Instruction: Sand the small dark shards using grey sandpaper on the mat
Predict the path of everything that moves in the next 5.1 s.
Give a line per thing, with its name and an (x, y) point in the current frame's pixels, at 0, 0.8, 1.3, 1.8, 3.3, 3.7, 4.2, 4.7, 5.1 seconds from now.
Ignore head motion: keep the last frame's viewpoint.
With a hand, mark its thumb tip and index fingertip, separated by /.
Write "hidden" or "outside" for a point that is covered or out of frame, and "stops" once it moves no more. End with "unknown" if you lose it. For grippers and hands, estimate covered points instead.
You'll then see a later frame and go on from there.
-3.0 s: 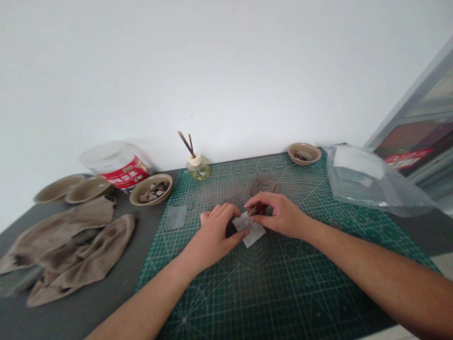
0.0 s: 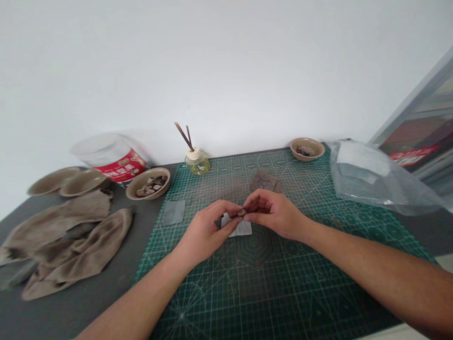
small dark shard: (242, 212) (215, 194) (244, 201) (252, 200) (251, 207) (252, 207) (252, 208) (250, 202) (252, 200)
grey sandpaper with pale backing: (238, 226) (247, 212) (268, 198) (265, 192) (262, 201) (265, 198) (265, 202) (265, 203) (266, 198)
left hand: (240, 221)/(242, 214) (219, 201)/(215, 197) (243, 208)/(237, 208) (254, 205)/(249, 202) (253, 212)/(253, 204) (255, 213)/(253, 205) (256, 214)/(255, 205) (255, 212)/(252, 203) (254, 206)/(251, 197)
right hand: (247, 219)/(245, 209) (251, 226)/(250, 215) (266, 209)/(259, 201) (259, 200)/(260, 198) (260, 209)/(251, 205) (260, 207)/(252, 203) (260, 210)/(251, 205) (262, 210)/(251, 202) (263, 203)/(255, 198)

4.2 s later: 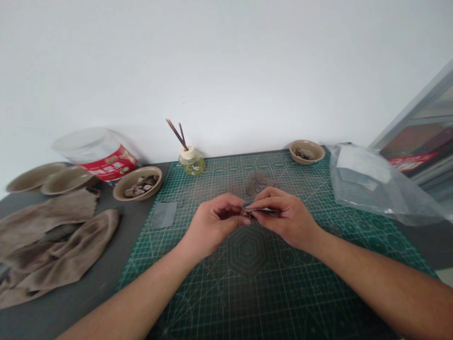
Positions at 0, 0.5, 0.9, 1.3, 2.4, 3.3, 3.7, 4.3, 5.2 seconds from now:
small dark shard: (247, 215) (246, 209) (248, 206) (243, 199) hidden (242, 202) hidden hidden (230, 194)
grey sandpaper with pale backing: (261, 210) (262, 210) (262, 204) (259, 204) (249, 219) (266, 198) (250, 216) (252, 213) (249, 234)
left hand: (251, 221)/(250, 212) (250, 219)/(248, 209) (249, 213)/(247, 203) (245, 209)/(241, 208) (243, 211)/(244, 214) (247, 211)/(241, 202) (243, 215)/(240, 216) (244, 212)/(239, 215) (233, 201)/(231, 197)
right hand: (256, 218)/(246, 213) (258, 218)/(246, 208) (259, 210)/(251, 204) (255, 212)/(244, 202) (260, 222)/(241, 202) (267, 205)/(254, 188) (262, 222)/(241, 201) (260, 222)/(242, 198) (245, 237)/(246, 229)

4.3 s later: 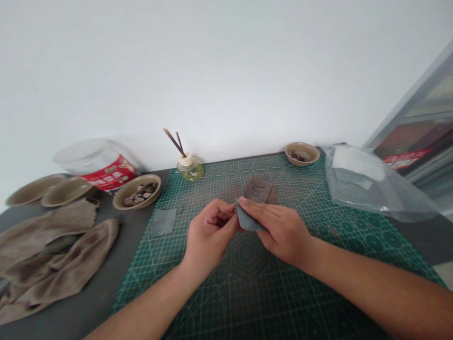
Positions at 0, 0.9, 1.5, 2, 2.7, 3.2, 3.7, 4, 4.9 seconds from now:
small dark shard: hidden (227, 199) (245, 221) (247, 231) (250, 233) (249, 240) (245, 238) stops
grey sandpaper with pale backing: (248, 217) (247, 238) (246, 242) stops
left hand: (242, 216)/(236, 219) (230, 206)/(228, 202) (244, 227)/(243, 228) (243, 245)/(245, 232) (243, 250)/(242, 231) (243, 254)/(241, 232) stops
right hand: (257, 225)/(238, 203) (243, 241)/(244, 233) (249, 225)/(245, 219) (248, 241)/(251, 238) (251, 245)/(253, 246) (252, 247)/(255, 247) (253, 245)/(256, 246) (250, 242)/(252, 244) (249, 246)/(253, 247)

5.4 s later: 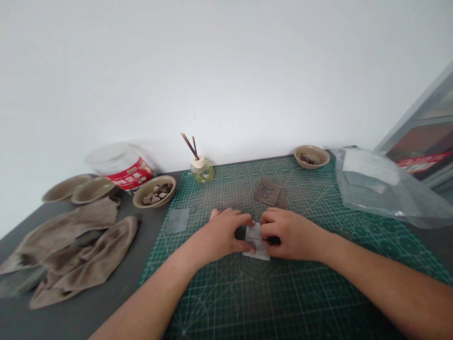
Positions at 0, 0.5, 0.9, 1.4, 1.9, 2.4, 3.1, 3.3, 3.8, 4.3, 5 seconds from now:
small dark shard: (263, 237) (259, 230) (263, 216) (270, 200) (275, 192) (274, 193) (228, 274) (201, 300) (162, 290) (154, 304) (175, 273)
grey sandpaper with pale backing: (256, 242) (256, 242) (257, 240) (254, 227) (253, 213) (239, 200) stops
grey sandpaper square: (178, 221) (178, 221) (178, 221) (178, 221) (178, 221) (178, 221) (178, 221) (178, 221) (178, 221) (180, 222) (221, 213)
left hand: (254, 253)/(253, 231) (254, 253)/(252, 232) (253, 253)/(252, 225) (253, 233)/(249, 219) (251, 223)/(256, 219) (228, 208)/(239, 197) (226, 286)/(236, 277) (194, 314)/(207, 322) (147, 316)/(159, 307) (150, 314)/(155, 306) (178, 283)/(179, 267)
right hand: (265, 247)/(269, 247) (264, 239)/(266, 241) (267, 223)/(266, 220) (274, 205)/(274, 204) (279, 196)/(279, 194) (277, 199)/(277, 195) (231, 291)/(227, 262) (203, 326)/(206, 281) (164, 282)/(173, 262) (173, 241)/(181, 217) (224, 220)/(223, 216)

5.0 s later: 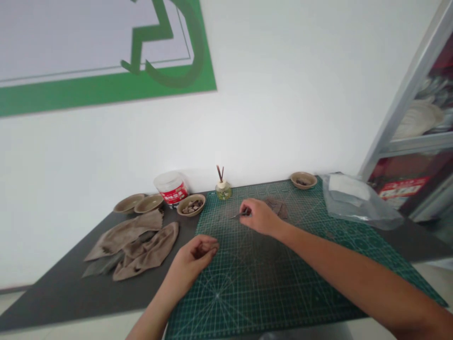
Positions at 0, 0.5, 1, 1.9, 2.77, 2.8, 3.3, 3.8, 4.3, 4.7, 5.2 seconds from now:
small dark shard: (215, 246) (251, 210) (257, 207) (258, 205) (254, 210) stops
grey sandpaper square: (240, 215) (273, 209) (269, 197) (266, 201) (260, 205) (260, 205) (263, 204) stops
left hand: (217, 251)/(216, 244) (253, 212)/(253, 210) (255, 210)/(256, 210) (257, 209)/(259, 207) (256, 212)/(255, 214) (256, 212)/(255, 214) (255, 211)/(254, 211) (255, 212)/(252, 216) stops
right hand: (242, 218)/(242, 216) (268, 205)/(274, 203) (268, 200)/(271, 198) (265, 198)/(262, 197) (254, 205)/(258, 205) (254, 205)/(258, 206) (256, 204)/(259, 204) (257, 205)/(258, 209) (257, 206)/(260, 212) stops

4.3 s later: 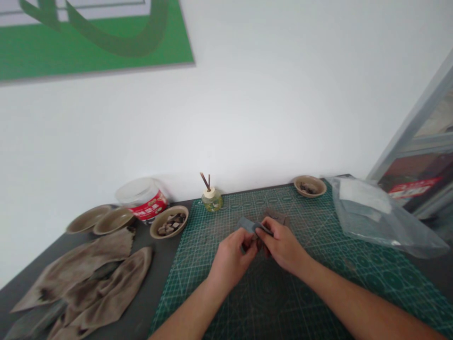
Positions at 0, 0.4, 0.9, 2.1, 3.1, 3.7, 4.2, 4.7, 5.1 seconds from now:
left hand: (255, 242)/(251, 248) (257, 243)/(254, 250) (254, 241)/(252, 247) (256, 240)/(249, 232) (257, 242)/(253, 250) (256, 241)/(252, 248) (254, 240)/(248, 247) (249, 241)/(252, 235) (251, 237)/(249, 240)

